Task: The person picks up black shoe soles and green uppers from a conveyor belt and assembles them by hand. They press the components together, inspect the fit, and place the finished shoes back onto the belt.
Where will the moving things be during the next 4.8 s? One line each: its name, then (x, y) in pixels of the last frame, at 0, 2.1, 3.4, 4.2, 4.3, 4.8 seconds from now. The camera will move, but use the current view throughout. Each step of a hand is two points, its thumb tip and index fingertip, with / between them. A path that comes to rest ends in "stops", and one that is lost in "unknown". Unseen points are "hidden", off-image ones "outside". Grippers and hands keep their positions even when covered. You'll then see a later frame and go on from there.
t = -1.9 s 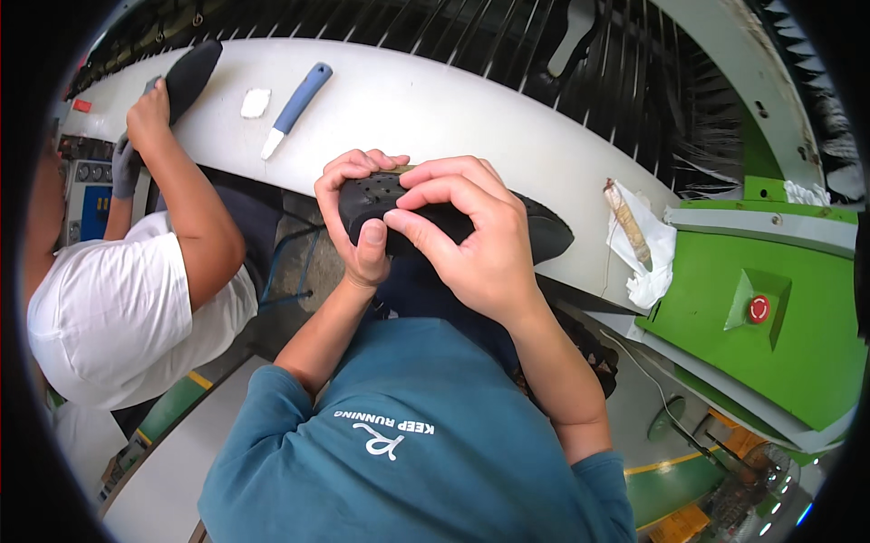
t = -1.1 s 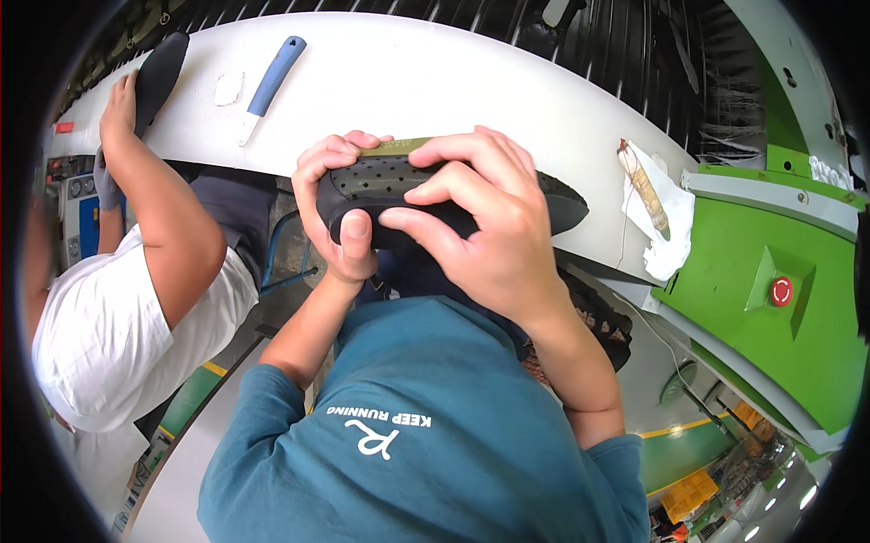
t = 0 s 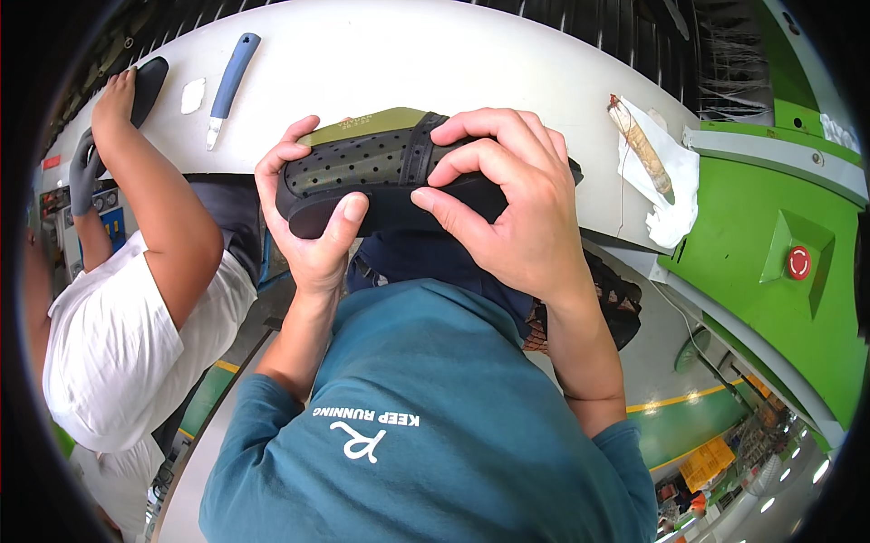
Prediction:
black dotted shoe with sole on green last: (415, 174) (468, 155) (476, 141) (492, 141) (495, 139) (506, 145)
left hand: (362, 197)/(298, 143) (437, 225)/(427, 141) (419, 155)/(432, 121) (461, 165)/(436, 140) (461, 165)/(437, 141) (474, 177)/(433, 152)
right hand: (432, 197)/(452, 183) (471, 211)/(494, 184) (506, 175)/(538, 168) (504, 165)/(550, 155) (509, 158)/(569, 144) (535, 183)/(566, 183)

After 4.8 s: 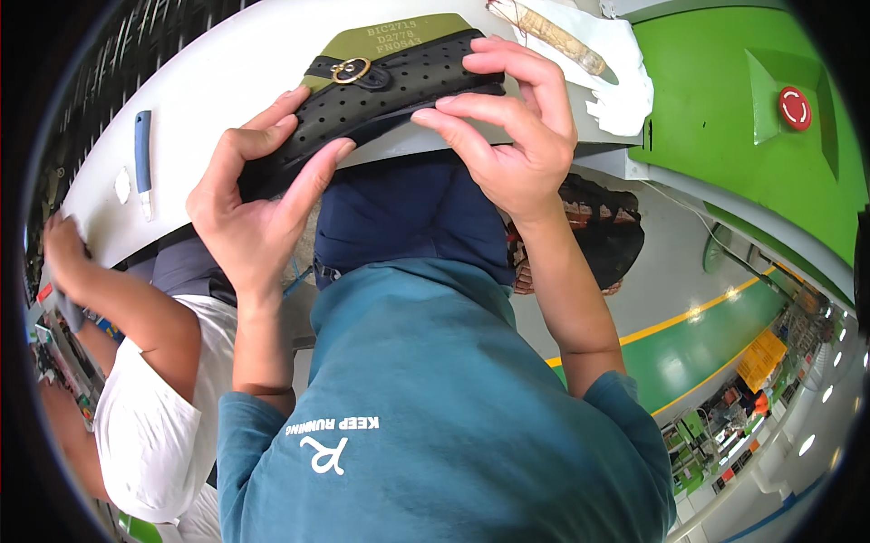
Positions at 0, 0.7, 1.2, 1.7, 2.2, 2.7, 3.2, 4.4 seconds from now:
black dotted shoe with sole on green last: (374, 95) (392, 84) (390, 66) (343, 88) (343, 88) (314, 101) (309, 88) (315, 105)
left hand: (343, 143)/(287, 140) (378, 116)/(327, 108) (365, 88)/(325, 80) (142, 137)/(176, 123) (171, 129)/(203, 115) (223, 57)/(256, 81) (214, 72)/(239, 87) unknown
right hand: (421, 119)/(449, 103) (436, 108)/(448, 87) (445, 63)/(464, 45) outside outside (343, 61)/(358, 26) (352, 68)/(360, 6) (355, 26)/outside

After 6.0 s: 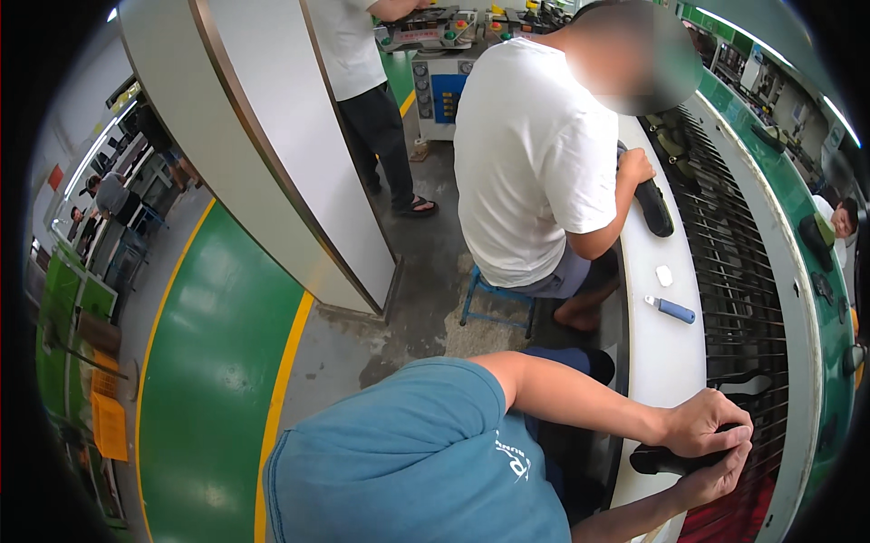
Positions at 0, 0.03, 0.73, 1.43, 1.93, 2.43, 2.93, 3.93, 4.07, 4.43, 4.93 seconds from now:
black dotted shoe with sole on green last: (677, 460) (677, 460) (679, 470) (701, 447) (713, 443) (716, 440) (697, 441) (847, 331) (845, 324) (847, 319) (844, 316)
left hand: (741, 436)/(736, 441) (743, 435)/(736, 441) (741, 448)/(735, 455) (735, 435)/(734, 441) (745, 416)/(746, 426) (755, 399)/(755, 419) (649, 465)/(709, 414) (831, 325)/(848, 315) (832, 313)/(845, 297) (835, 313)/(845, 295) (832, 308)/(843, 290)
right hand: (745, 451)/(737, 433) (747, 450)/(733, 434) (738, 481)/(732, 454) (725, 441)/(720, 437) (744, 438)/(734, 427) (756, 425)/(742, 416) (749, 445)/(729, 430) unknown

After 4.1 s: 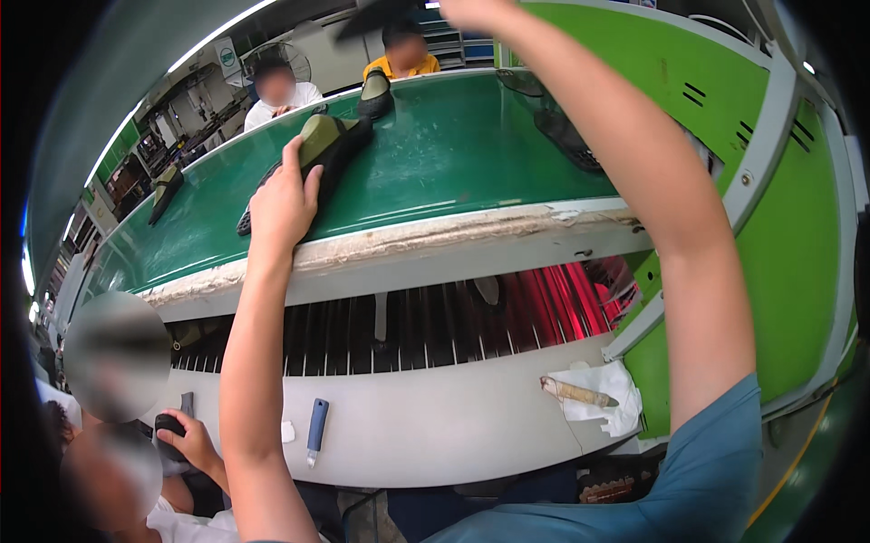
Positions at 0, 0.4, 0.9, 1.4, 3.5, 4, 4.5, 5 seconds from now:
black dotted shoe with sole on green last: (324, 152) (315, 151) (312, 156) (293, 179) stops
black shoe sole: (383, 15) (433, 101) (423, 109) (420, 131) hidden (471, 188) (344, 398) (273, 496)
left hand: (311, 174)/(296, 144) (311, 170)/(294, 145) (305, 175)/(287, 150) (209, 234)/(127, 228) unknown
right hand: (417, 5)/outside (438, 66)/(433, 62) (440, 125)/(430, 120) (437, 139)/(429, 130) unknown

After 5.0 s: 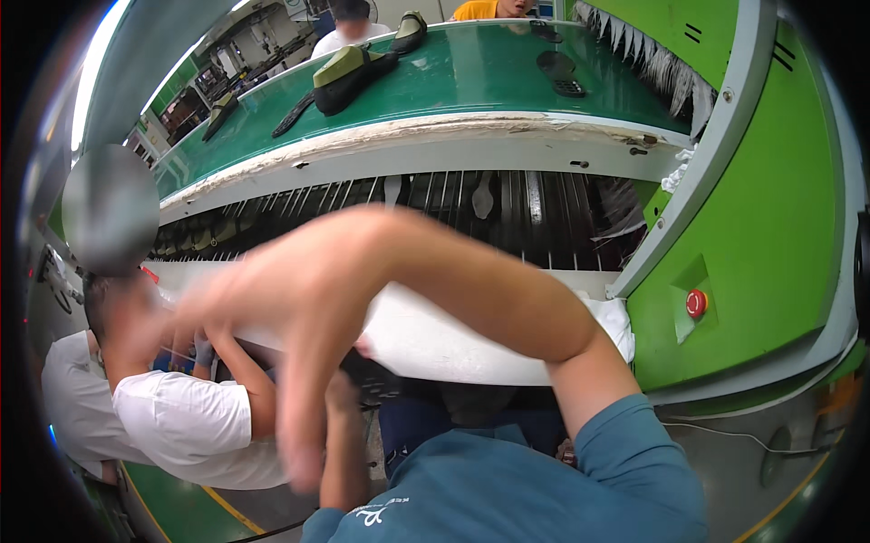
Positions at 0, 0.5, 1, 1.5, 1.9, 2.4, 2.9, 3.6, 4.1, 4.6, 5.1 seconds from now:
black shoe sole: (254, 325) (158, 400) (494, 244) (524, 255) (525, 265) (491, 249) (641, 153) (378, 295) (362, 307) (366, 333) (380, 336)
black dotted shoe upper on green last, grey underside: (483, 197) (483, 197) (483, 197) (472, 203) (439, 225) (435, 316) (433, 307) stops
left hand: (315, 335)/(341, 318) (136, 429)/(152, 361) (443, 258)/(443, 244) (475, 203)/(467, 215) (407, 239)/(410, 242) (386, 336)/(384, 312) (165, 277)/(167, 213) (306, 272)/(359, 234) (293, 276)/(333, 265) (290, 298)/(333, 280) (310, 296)/(351, 281)
right hand: (321, 463)/(152, 345) (645, 273)/(583, 39) (485, 296)/(499, 249) (508, 273)/(519, 253) (509, 272)/(518, 250) (485, 281)/(496, 247) (575, 210)/(599, 146) (411, 345)/(410, 262) (392, 346)/(403, 254) (293, 101)/(318, 76) (225, 197)/(203, 144)

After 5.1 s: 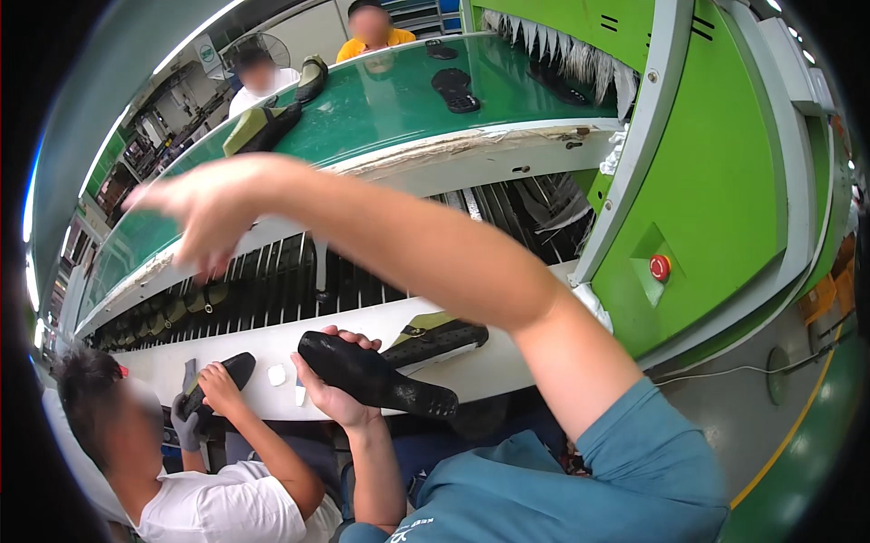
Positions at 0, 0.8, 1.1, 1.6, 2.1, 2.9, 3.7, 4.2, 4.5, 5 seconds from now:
black shoe sole: (374, 377) (351, 370) (381, 322) (410, 264) (381, 288) (306, 48) (332, 168) (363, 268) (452, 293) (460, 316)
black dotted shoe upper on green last, grey underside: (435, 339) (435, 339) (435, 339) (435, 339) (407, 351) (417, 337) (410, 317) (398, 355) (396, 350) (378, 365)
left hand: (294, 354)/(332, 331) (274, 358)/(304, 321) (295, 276)/(328, 244) (230, 86)/(235, 92) (406, 379)/(383, 359) (408, 374)/(382, 359) (391, 377)/(369, 365) (396, 379)/(373, 364) (384, 379)/(363, 367) (378, 354)/(359, 329)
right hand: (191, 271)/(156, 217) (399, 418)/(352, 316) (417, 391)/(410, 312) (437, 335)/(445, 266) (430, 321)/(407, 272) (288, 83)/(292, 41) (265, 533)/outside (426, 333)/(390, 275) (463, 337)/(450, 307) (459, 337)/(456, 326)

